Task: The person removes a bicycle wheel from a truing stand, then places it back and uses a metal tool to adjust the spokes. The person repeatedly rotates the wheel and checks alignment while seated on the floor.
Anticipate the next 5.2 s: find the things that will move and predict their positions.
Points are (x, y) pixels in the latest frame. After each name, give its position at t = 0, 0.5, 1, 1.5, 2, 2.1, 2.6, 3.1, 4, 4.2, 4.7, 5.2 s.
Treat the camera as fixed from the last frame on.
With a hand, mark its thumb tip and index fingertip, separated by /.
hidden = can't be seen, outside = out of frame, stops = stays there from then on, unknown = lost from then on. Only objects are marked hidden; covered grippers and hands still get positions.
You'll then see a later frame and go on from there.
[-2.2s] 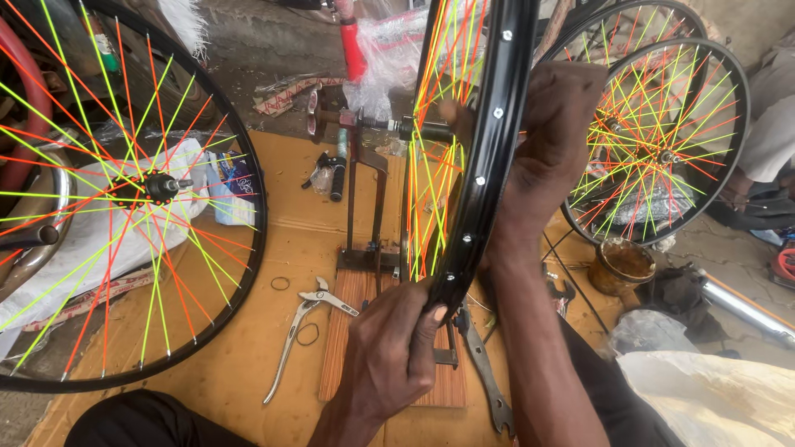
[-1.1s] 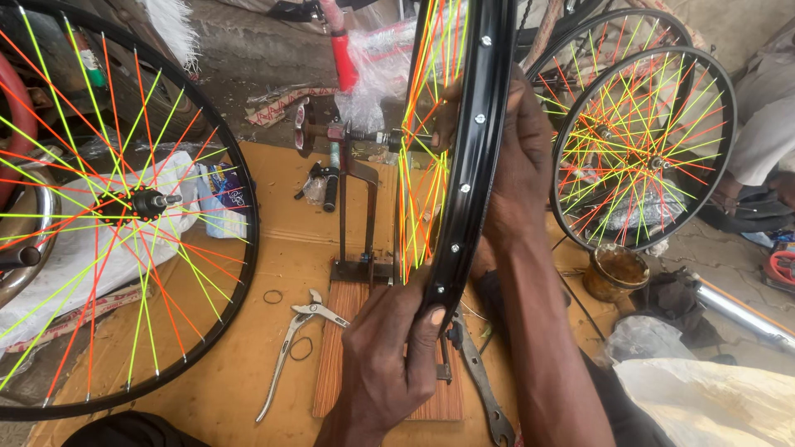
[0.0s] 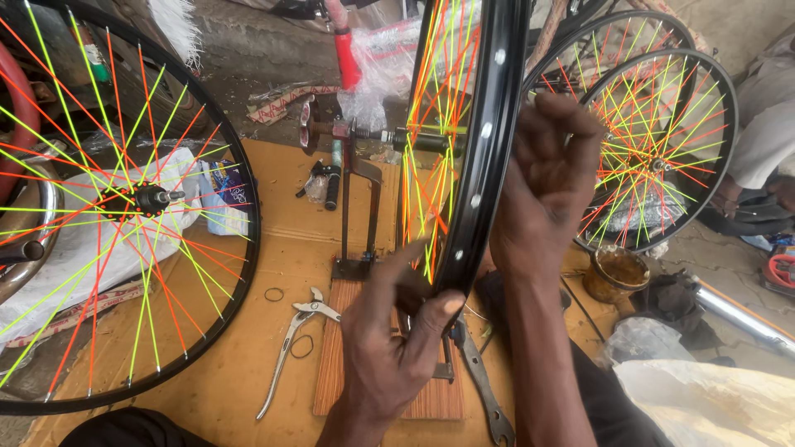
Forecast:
small metal spoke wrench: hidden hidden hidden hidden hidden hidden (529, 104) (517, 158) (527, 125) (530, 115) (515, 170) hidden
left hand: (447, 294)/(428, 251) (445, 300)/(445, 284) (446, 301)/(446, 287) (452, 292)/(435, 251) (449, 295)/(453, 278) (451, 296)/(453, 276) (452, 294)/(454, 277) (462, 288)/(451, 260) (452, 292)/(445, 303) (452, 290)/(440, 306) (458, 286)/(443, 276) (452, 289)/(451, 261)
right hand: (495, 152)/(521, 126) (487, 146)/(476, 115) (453, 173)/(513, 164) (487, 160)/(517, 136) (516, 125)/(481, 115) (498, 144)/(503, 111) (459, 157)/(508, 151) (476, 161)/(515, 140) (452, 144)/(508, 174) (475, 168)/(503, 173) (471, 178)/(512, 154) (512, 139)/(467, 132)

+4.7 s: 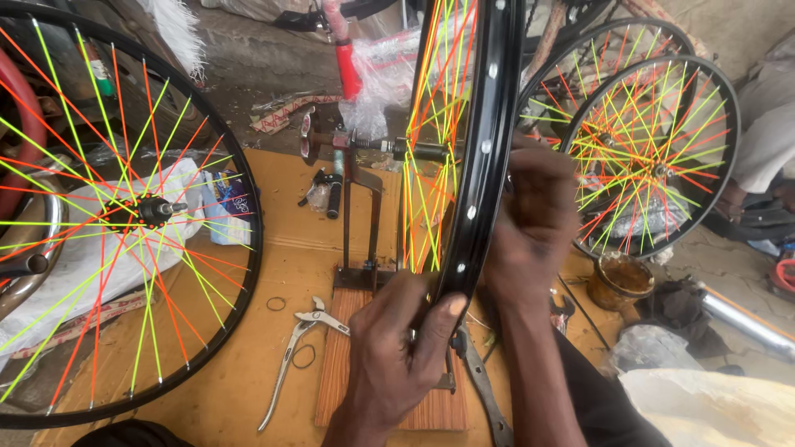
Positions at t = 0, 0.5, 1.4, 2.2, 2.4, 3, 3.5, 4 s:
small metal spoke wrench: (509, 183) hidden hidden hidden (525, 134) hidden hidden hidden
left hand: (454, 298)/(439, 288) (449, 301)/(448, 273) (459, 294)/(434, 239) (453, 297)/(449, 250) (454, 297)/(451, 251) (453, 300)/(443, 255) (457, 290)/(457, 256) (457, 288)/(457, 258)
right hand: (466, 191)/(506, 167) (505, 153)/(462, 145) (484, 175)/(511, 143) (440, 146)/(501, 172) (478, 179)/(507, 173) (478, 178)/(483, 152) (452, 166)/(496, 164) (444, 185)/(484, 168)

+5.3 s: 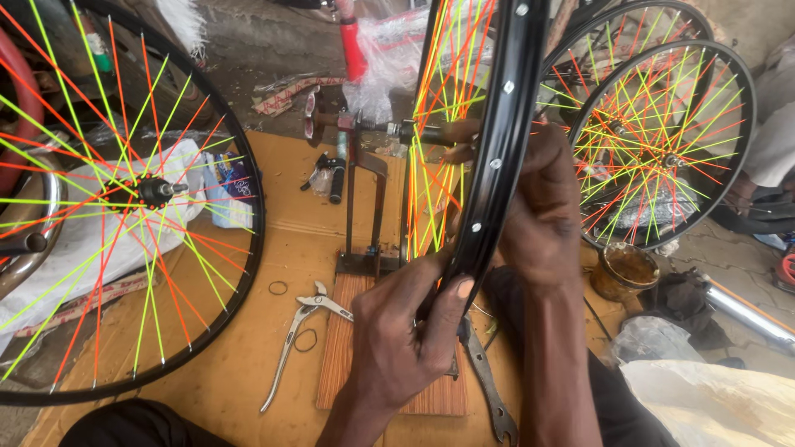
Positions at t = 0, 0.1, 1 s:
left hand: (461, 279)/(458, 260) (461, 279)/(457, 265) (457, 286)/(455, 244)
right hand: (456, 175)/(504, 165) (453, 176)/(489, 157) (520, 124)/(487, 110)

